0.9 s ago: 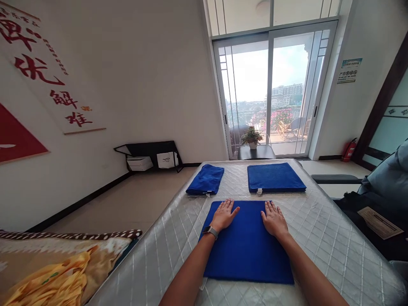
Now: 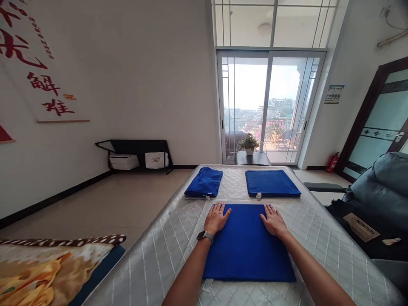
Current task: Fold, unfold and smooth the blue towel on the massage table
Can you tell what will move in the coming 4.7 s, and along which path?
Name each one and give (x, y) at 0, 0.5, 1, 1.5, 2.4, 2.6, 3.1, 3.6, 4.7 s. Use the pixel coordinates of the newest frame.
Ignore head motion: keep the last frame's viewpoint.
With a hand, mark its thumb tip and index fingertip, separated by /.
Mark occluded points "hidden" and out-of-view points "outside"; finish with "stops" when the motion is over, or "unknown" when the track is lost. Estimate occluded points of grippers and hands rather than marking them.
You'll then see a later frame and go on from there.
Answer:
left hand: (231, 210)/(225, 203) (244, 204)/(240, 198) (265, 216)/(260, 207) (228, 215)/(220, 207) (229, 215)/(221, 207) (227, 213)/(215, 207) (275, 238)/(270, 222) (223, 241)/(216, 226) (238, 253)/(233, 231)
right hand: (261, 215)/(265, 205) (262, 214)/(266, 205) (264, 216)/(266, 206) (262, 215)/(265, 205) (265, 232)/(268, 220) (265, 232)/(268, 219) (268, 235)/(267, 221) (265, 232)/(268, 220) (271, 264)/(274, 244)

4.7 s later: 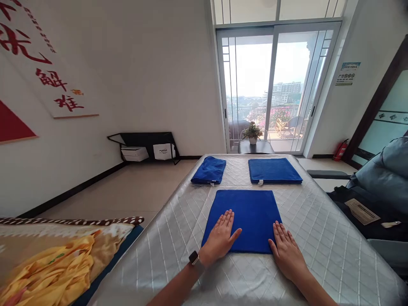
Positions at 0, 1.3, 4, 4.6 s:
left hand: (240, 231)/(236, 213) (258, 270)/(262, 257) (280, 233)/(285, 225) (276, 236)/(284, 228)

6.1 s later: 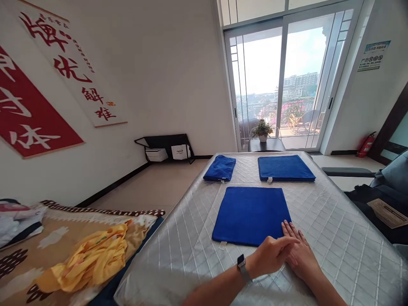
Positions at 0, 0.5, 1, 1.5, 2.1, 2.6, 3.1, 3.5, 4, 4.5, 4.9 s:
left hand: (295, 252)/(301, 250) (288, 247)/(283, 226) (241, 251)/(240, 230) (230, 259)/(226, 239) (285, 264)/(282, 236) (285, 227)/(282, 211) (239, 209)/(236, 199) (232, 207)/(228, 198) (233, 207)/(229, 198) (228, 203)/(230, 198) (253, 212)/(258, 212)
right hand: (285, 245)/(280, 226) (281, 242)/(280, 226) (280, 241)/(281, 225) (281, 242)/(282, 226) (276, 215)/(276, 204) (277, 218)/(274, 207) (274, 216)/(277, 205) (275, 215)/(277, 205) (276, 208)/(278, 200) (274, 199)/(276, 191) (273, 199)/(276, 191)

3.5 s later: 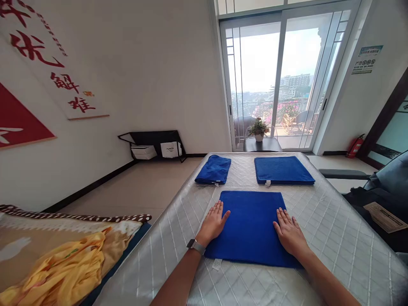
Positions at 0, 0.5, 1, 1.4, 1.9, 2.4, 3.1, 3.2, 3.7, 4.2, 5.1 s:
left hand: (228, 214)/(223, 203) (229, 214)/(224, 204) (224, 210)/(225, 204) (252, 222)/(258, 221) (277, 207)/(274, 197) (232, 200)/(228, 192) unknown
right hand: (275, 224)/(277, 211) (277, 215)/(278, 206) (273, 205)/(275, 196) (273, 204)/(275, 196) (275, 206)/(275, 197) (274, 205)/(275, 196) (271, 200)/(274, 193) (271, 200)/(274, 192) (272, 200)/(274, 192) (274, 204)/(272, 194) (273, 200)/(274, 192)

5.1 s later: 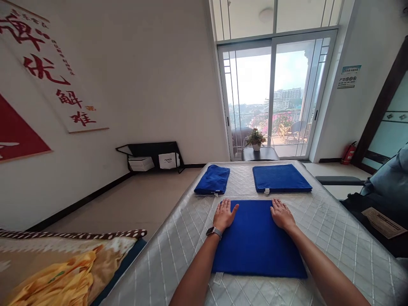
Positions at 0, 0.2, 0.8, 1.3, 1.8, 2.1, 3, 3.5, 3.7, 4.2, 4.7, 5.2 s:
left hand: (238, 206)/(230, 200) (237, 206)/(230, 200) (237, 207)/(230, 200) (284, 223)/(281, 211) (255, 225)/(250, 212) (235, 224)/(230, 212) (234, 225)/(228, 213) (233, 226)/(227, 213) (229, 221)/(222, 211) (279, 249)/(274, 228) (230, 247)/(225, 228) (229, 248)/(224, 230)
right hand: (272, 208)/(273, 200) (274, 209)/(273, 199) (272, 220)/(275, 209) (276, 225)/(273, 211) (272, 220)/(275, 209) (272, 220)/(275, 209) (273, 233)/(277, 220) (273, 236)/(278, 222) (273, 236)/(278, 222) (275, 238)/(277, 223) (273, 237)/(278, 223) (275, 242)/(279, 226)

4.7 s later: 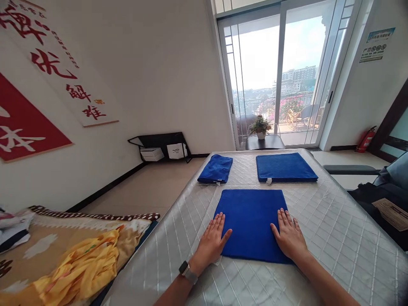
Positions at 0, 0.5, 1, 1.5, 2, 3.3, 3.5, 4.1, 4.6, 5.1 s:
left hand: (229, 233)/(225, 216) (229, 235)/(224, 217) (228, 233)/(224, 216) (285, 276)/(284, 243) (237, 271)/(238, 244) (220, 251)/(221, 243) (255, 267)/(256, 240) (219, 260)/(210, 238) (283, 228)/(280, 210) (243, 216)/(240, 203)
right hand: (273, 226)/(278, 212) (274, 231)/(279, 216) (278, 254)/(285, 235) (281, 258)/(280, 239) (280, 256)/(282, 237) (273, 222)/(276, 210) stops

